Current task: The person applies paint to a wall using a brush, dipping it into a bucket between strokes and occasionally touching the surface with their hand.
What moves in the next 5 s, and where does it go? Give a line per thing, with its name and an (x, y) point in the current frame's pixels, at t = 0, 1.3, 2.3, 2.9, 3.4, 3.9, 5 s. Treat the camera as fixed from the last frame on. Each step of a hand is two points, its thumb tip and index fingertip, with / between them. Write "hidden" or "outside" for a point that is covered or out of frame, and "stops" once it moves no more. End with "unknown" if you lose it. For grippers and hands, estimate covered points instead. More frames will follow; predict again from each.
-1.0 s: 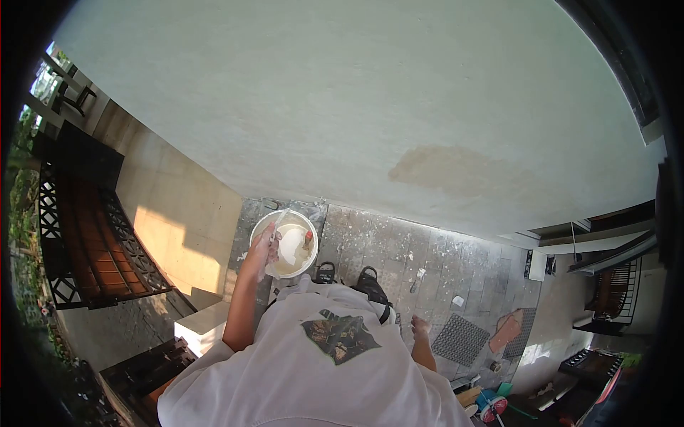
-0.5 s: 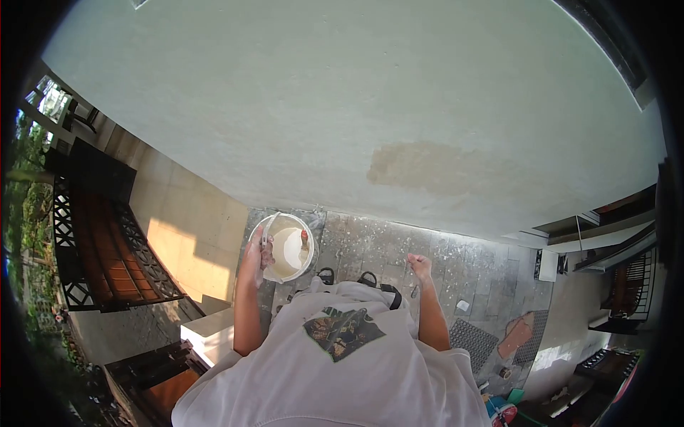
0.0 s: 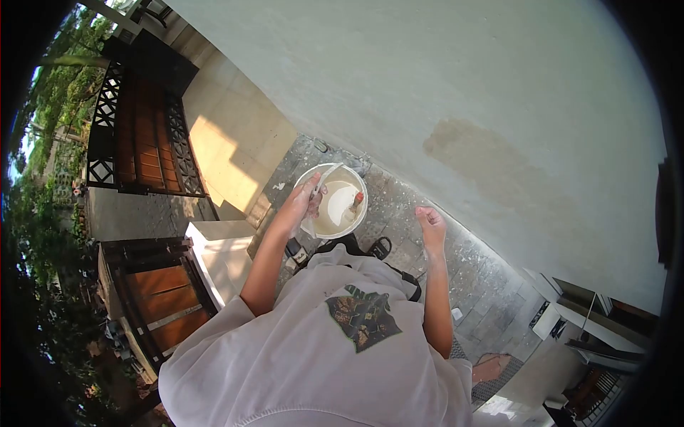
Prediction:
white paint bucket: (331, 201) (338, 212) (350, 225) (317, 194) (273, 161) (245, 154) (236, 147)
paintbrush with red-orange handle: (356, 203) (356, 203) (356, 203) (356, 203) hidden hidden (273, 152)
left hand: (316, 172)/(325, 194) (331, 184)/(340, 206) (371, 220)/(366, 219) (315, 169)/(322, 189) (280, 138)/(291, 160) (252, 133)/(264, 153) (241, 127)/(248, 144)
right hand: (419, 210)/(416, 211) (450, 187)/(411, 169) (435, 199)/(409, 177) (382, 186)/(398, 155) (321, 179)/(319, 169) (295, 181)/(297, 172) (267, 151)/(275, 149)

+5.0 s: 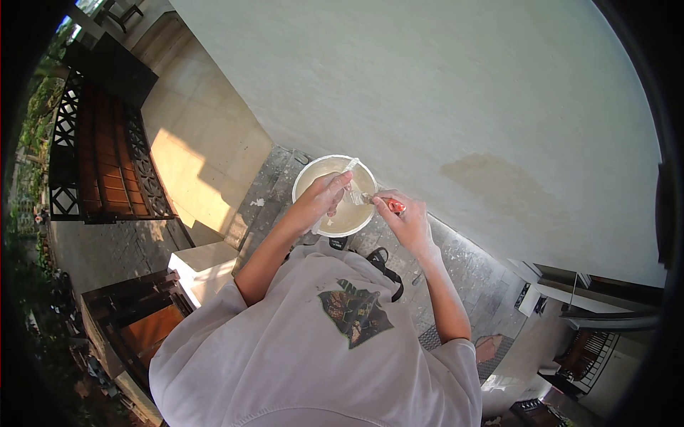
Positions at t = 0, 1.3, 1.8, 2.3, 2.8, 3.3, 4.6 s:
white paint bucket: (335, 196) (377, 224) (429, 247) (432, 263) (415, 260) (363, 265) (346, 197)
paintbrush with red-orange handle: (372, 200) (407, 226) (439, 242) (440, 255) (437, 259) (418, 248) (396, 216)
left hand: (347, 172)/(348, 192) (382, 199)/(379, 217) (430, 224)/(426, 239) (443, 243)/(436, 256) (426, 238)/(420, 251) (388, 238)/(381, 254) (348, 175)/(346, 191)
right hand: (379, 202)/(379, 198) (429, 235)/(425, 232) (465, 256)/(461, 253) (460, 275)/(461, 268) (455, 274)/(457, 268) (424, 267)/(423, 259) (421, 219)/(414, 220)

